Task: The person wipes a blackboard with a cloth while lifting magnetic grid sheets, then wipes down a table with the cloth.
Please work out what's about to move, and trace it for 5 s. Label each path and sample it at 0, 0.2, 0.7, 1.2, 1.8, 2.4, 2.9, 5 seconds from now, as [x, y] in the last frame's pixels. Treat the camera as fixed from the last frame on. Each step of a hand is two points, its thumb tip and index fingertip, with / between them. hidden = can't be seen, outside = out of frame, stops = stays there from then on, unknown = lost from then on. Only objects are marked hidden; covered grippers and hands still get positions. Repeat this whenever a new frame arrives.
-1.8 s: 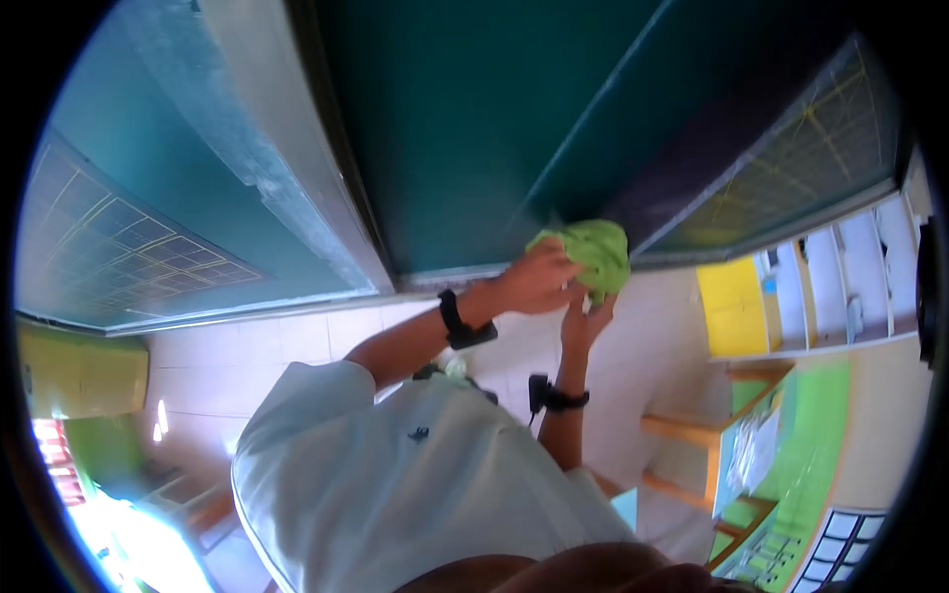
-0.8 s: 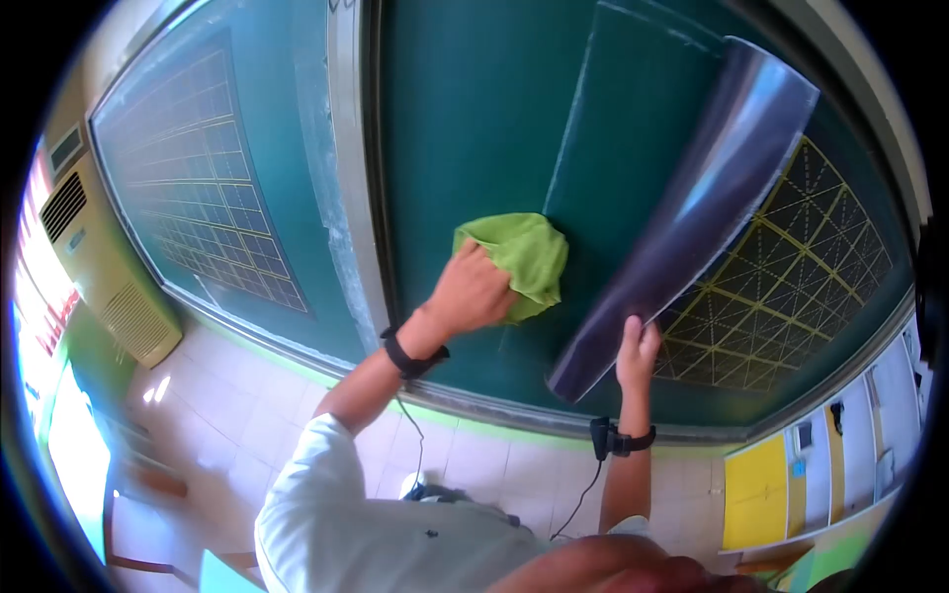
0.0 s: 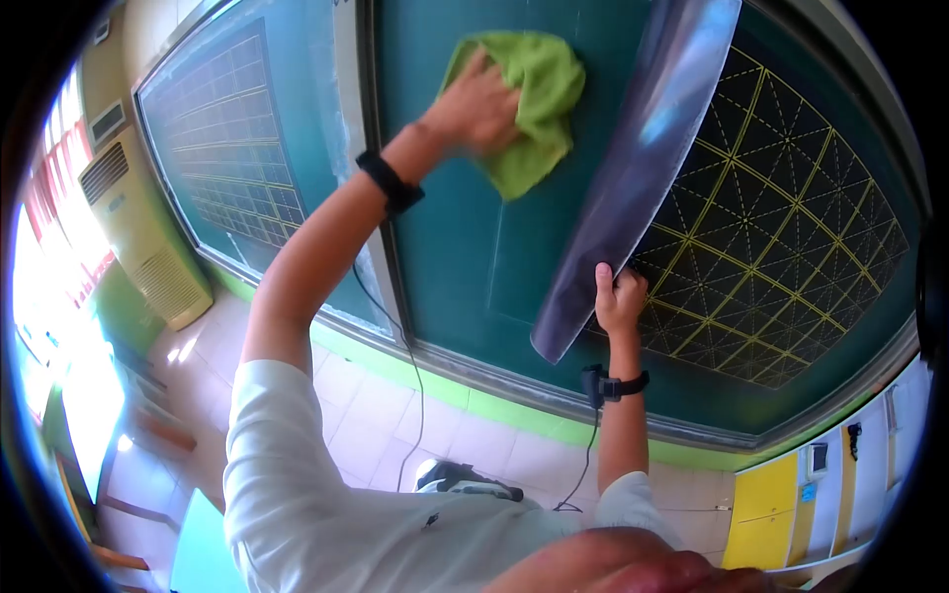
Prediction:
green cleaning cloth: [522, 104] [492, 185] [496, 143] [529, 152] [524, 112] [513, 227] [494, 204] [502, 187]
black magnetic sheet with yellow grid: [731, 215] [730, 211] [725, 219] [721, 228] [725, 232] [713, 244] [704, 249] [687, 269]
left hand: [519, 121]/[513, 99] [476, 210]/[480, 194] [482, 152]/[479, 143] [520, 157]/[518, 140] [539, 143]/[524, 139] [529, 257]/[519, 257] [504, 241]/[493, 235] [489, 179]/[505, 157]

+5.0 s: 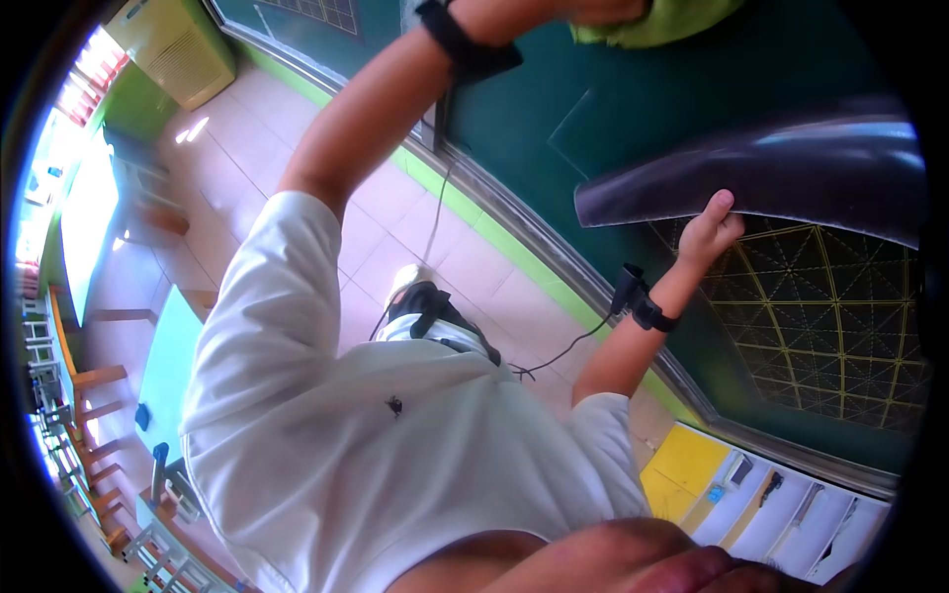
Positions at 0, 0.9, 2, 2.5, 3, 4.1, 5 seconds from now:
green cleaning cloth: [657, 18] [593, 91] [528, 121] [529, 172] [542, 162] [562, 180] [603, 245]
black magnetic sheet with yellow grid: [801, 259] [785, 258] [764, 249] [775, 244] [771, 253] [779, 281] [792, 303]
left hand: outside [570, 126]/[586, 110] [550, 126]/[555, 112] [531, 176]/[534, 167] [552, 177]/[562, 165] [564, 192]/[577, 181] [612, 245]/[618, 233]
right hand: [728, 189]/[711, 176] [725, 189]/[712, 175] [728, 197]/[705, 203] [740, 225]/[734, 207] [748, 234]/[750, 218] [769, 263]/[757, 249] [768, 281]/[766, 268]

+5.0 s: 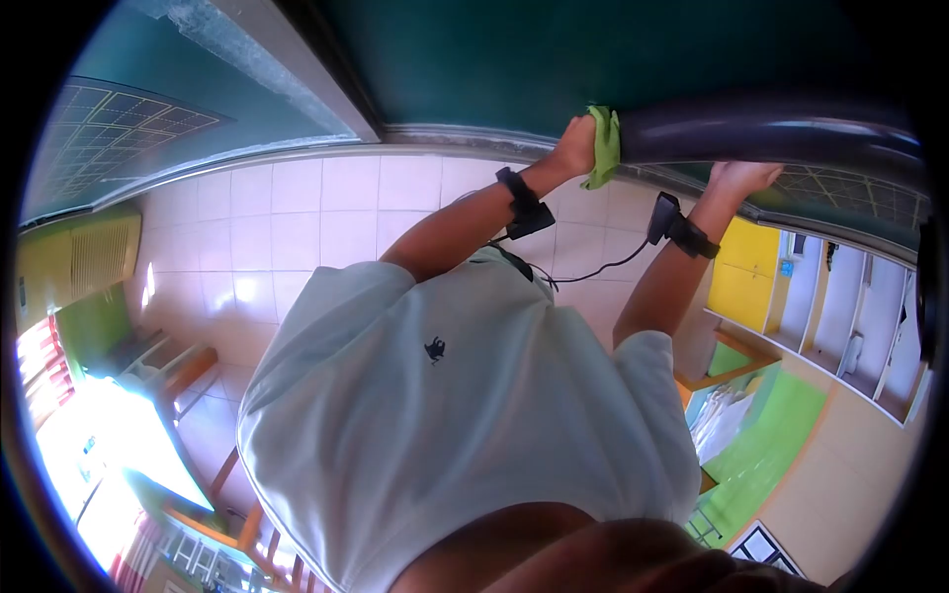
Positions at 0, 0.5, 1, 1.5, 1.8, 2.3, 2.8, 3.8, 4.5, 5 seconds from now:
green cleaning cloth: [602, 145] [526, 114] [560, 121] [547, 128] [587, 130] [561, 134] [566, 137] [557, 148] [564, 141] [540, 123]
black magnetic sheet with yellow grid: [816, 163] [806, 166] [807, 164] [806, 165] [808, 163] [792, 164] [795, 162] [790, 153] stops
left hand: [610, 141]/[610, 126] [541, 119]/[543, 100] [574, 129]/[575, 108] [562, 133]/[564, 113] [603, 113]/[612, 114] [589, 134]/[598, 125] [582, 131]/[592, 126] [582, 148]/[584, 135] [552, 121]/[576, 111] [554, 114]/[557, 105]
right hand: [787, 146]/[777, 123] [784, 145]/[773, 121] [783, 141]/[772, 119] [781, 142]/[772, 119] [780, 144]/[770, 124] [779, 142]/[769, 119] [772, 133]/[764, 115] [775, 129]/[730, 110] [740, 118]/[699, 109] [742, 114]/[703, 112]

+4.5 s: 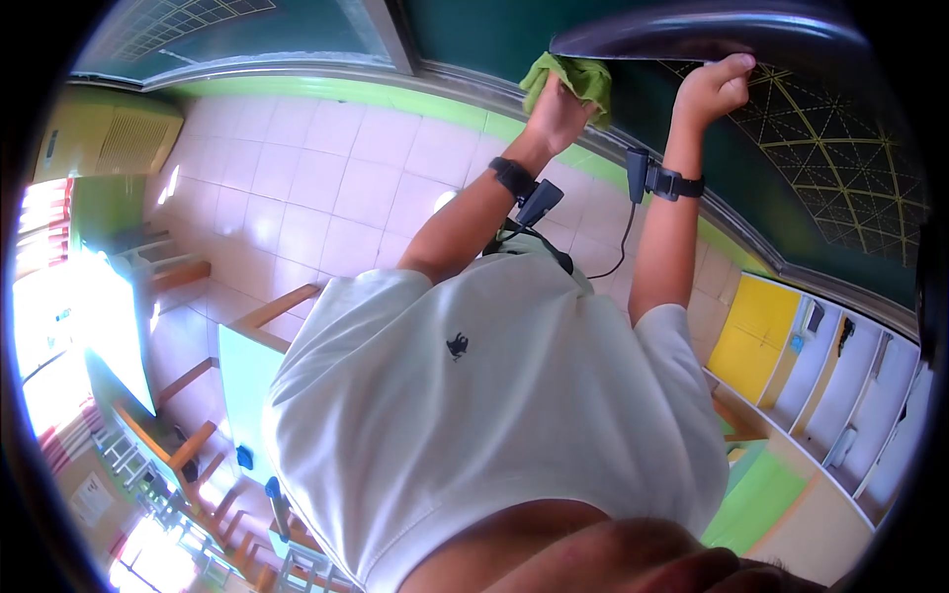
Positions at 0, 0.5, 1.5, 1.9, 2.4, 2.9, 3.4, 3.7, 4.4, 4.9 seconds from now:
green cleaning cloth: [571, 83] [550, 62] [565, 63] [550, 48] [528, 46] [560, 38] [580, 29] [560, 18] [528, 15] [614, 24]
black magnetic sheet with yellow grid: [801, 111] [803, 109] [812, 108] [811, 111] [807, 112] [809, 111] [801, 113] [801, 85] [791, 65] [805, 84]
left hand: [561, 60]/[588, 58] [565, 56]/[569, 48] [553, 46]/[574, 40] [579, 42]/[593, 40] [541, 26]/[574, 22] [585, 28]/[592, 24] [611, 11]/[615, 5] outside outside [677, 27]/[678, 21]
right hand: [747, 60]/[710, 61] [749, 57]/[713, 62] [735, 42]/[696, 50] [729, 37]/[692, 48] [718, 35]/[687, 41] [719, 34]/[699, 33] [763, 64]/[753, 50] [839, 66]/[843, 62] [839, 48]/[844, 47] [834, 51]/[841, 51]

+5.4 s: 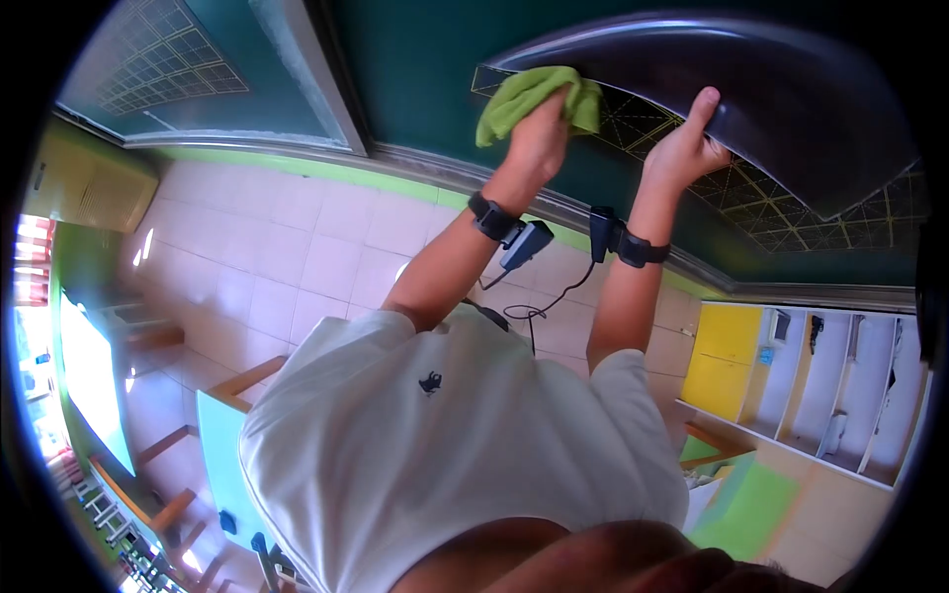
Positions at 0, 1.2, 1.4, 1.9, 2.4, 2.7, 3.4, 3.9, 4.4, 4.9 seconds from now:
green cleaning cloth: [534, 99] [528, 59] [568, 86] [517, 34] [555, 27] [642, 77] [637, 19] outside outside outside
black magnetic sheet with yellow grid: [712, 133] [721, 101] [723, 111] [723, 105] [718, 104] [716, 101] [728, 66] [746, 24] outside outside
left hand: [560, 84]/[562, 75] [575, 43]/[573, 31] [613, 79]/[614, 67] [533, 2]/outside [627, 30]/[623, 17] [694, 86]/[696, 71] [690, 36]/[693, 19] outside unknown
right hand: [712, 98]/[712, 89] [779, 94]/[798, 96] [788, 101]/[804, 103] [771, 96]/[791, 96] [765, 87]/[785, 86] [775, 92]/[784, 91] [819, 59]/[787, 52] unknown

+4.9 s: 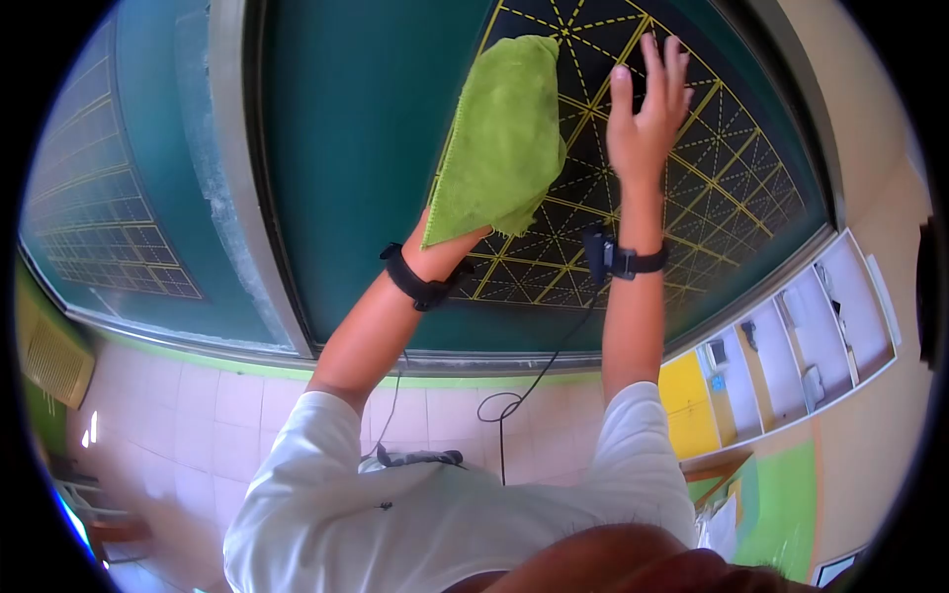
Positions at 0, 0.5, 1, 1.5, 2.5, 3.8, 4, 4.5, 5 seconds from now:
green cleaning cloth: [501, 139] [506, 186] [479, 154] [690, 199] [685, 294] outside outside outside outside
left hand: [543, 145]/[538, 90] [512, 164]/[512, 145] [478, 165]/[451, 157] [630, 226]/[640, 198] [675, 320]/[675, 308] [655, 590]/outside outside outside unknown
right hand: [613, 72]/[641, 38] [521, 163]/[509, 137] [493, 137]/[479, 119] [748, 188]/[752, 181] [690, 301]/[698, 291] outside outside outside outside

